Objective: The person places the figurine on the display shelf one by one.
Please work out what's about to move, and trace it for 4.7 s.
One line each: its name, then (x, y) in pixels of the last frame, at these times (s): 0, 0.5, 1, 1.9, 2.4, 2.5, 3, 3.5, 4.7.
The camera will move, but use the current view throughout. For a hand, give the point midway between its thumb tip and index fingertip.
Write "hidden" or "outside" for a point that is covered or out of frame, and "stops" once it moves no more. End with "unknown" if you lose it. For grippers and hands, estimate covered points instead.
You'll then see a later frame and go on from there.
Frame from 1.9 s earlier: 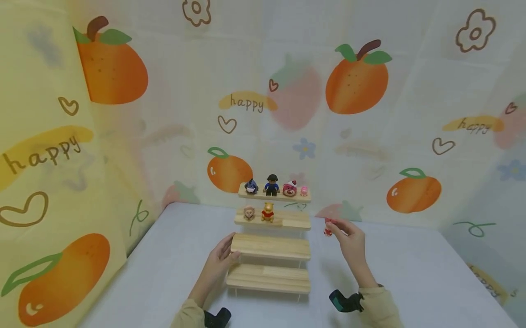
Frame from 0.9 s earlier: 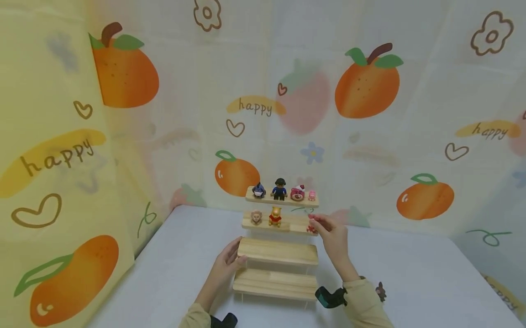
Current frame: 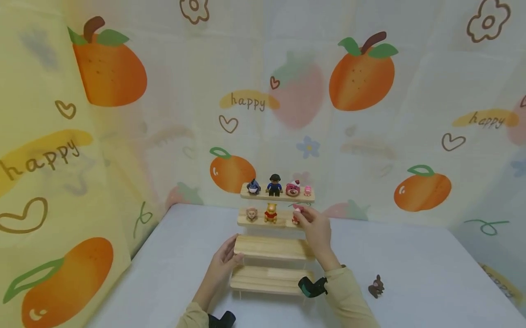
right hand: (291, 209) (286, 209) (287, 209) (284, 212) (287, 214) (287, 214) (289, 216) (293, 222) (338, 240)

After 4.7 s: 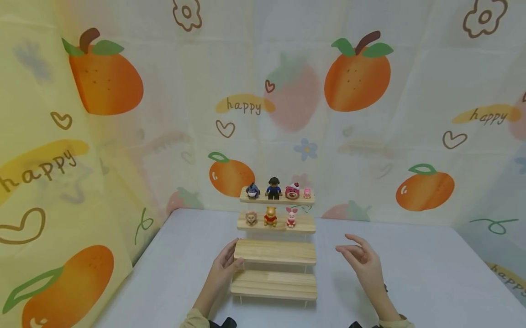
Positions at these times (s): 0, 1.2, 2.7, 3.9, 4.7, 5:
brown kangaroo figurine: (379, 290) (379, 290) (378, 290) (377, 279) (375, 275) (374, 273)
right hand: (338, 242) (371, 265) (372, 277) (370, 269) (368, 262) (370, 261)

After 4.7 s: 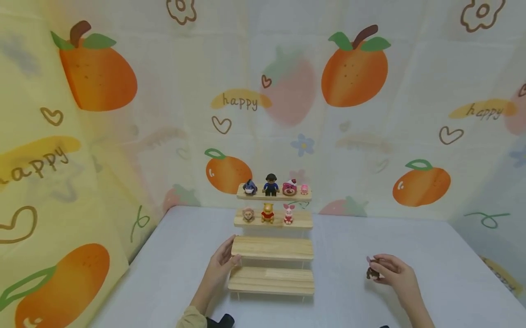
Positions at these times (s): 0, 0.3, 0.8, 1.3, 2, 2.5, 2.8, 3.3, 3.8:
brown kangaroo figurine: (372, 271) (371, 269) (363, 267) (356, 253) (343, 243) (328, 236) (323, 230) (315, 219) (309, 215)
right hand: (365, 258) (367, 256) (359, 254) (353, 242) (340, 233) (324, 228) (319, 221) (311, 211) (304, 206)

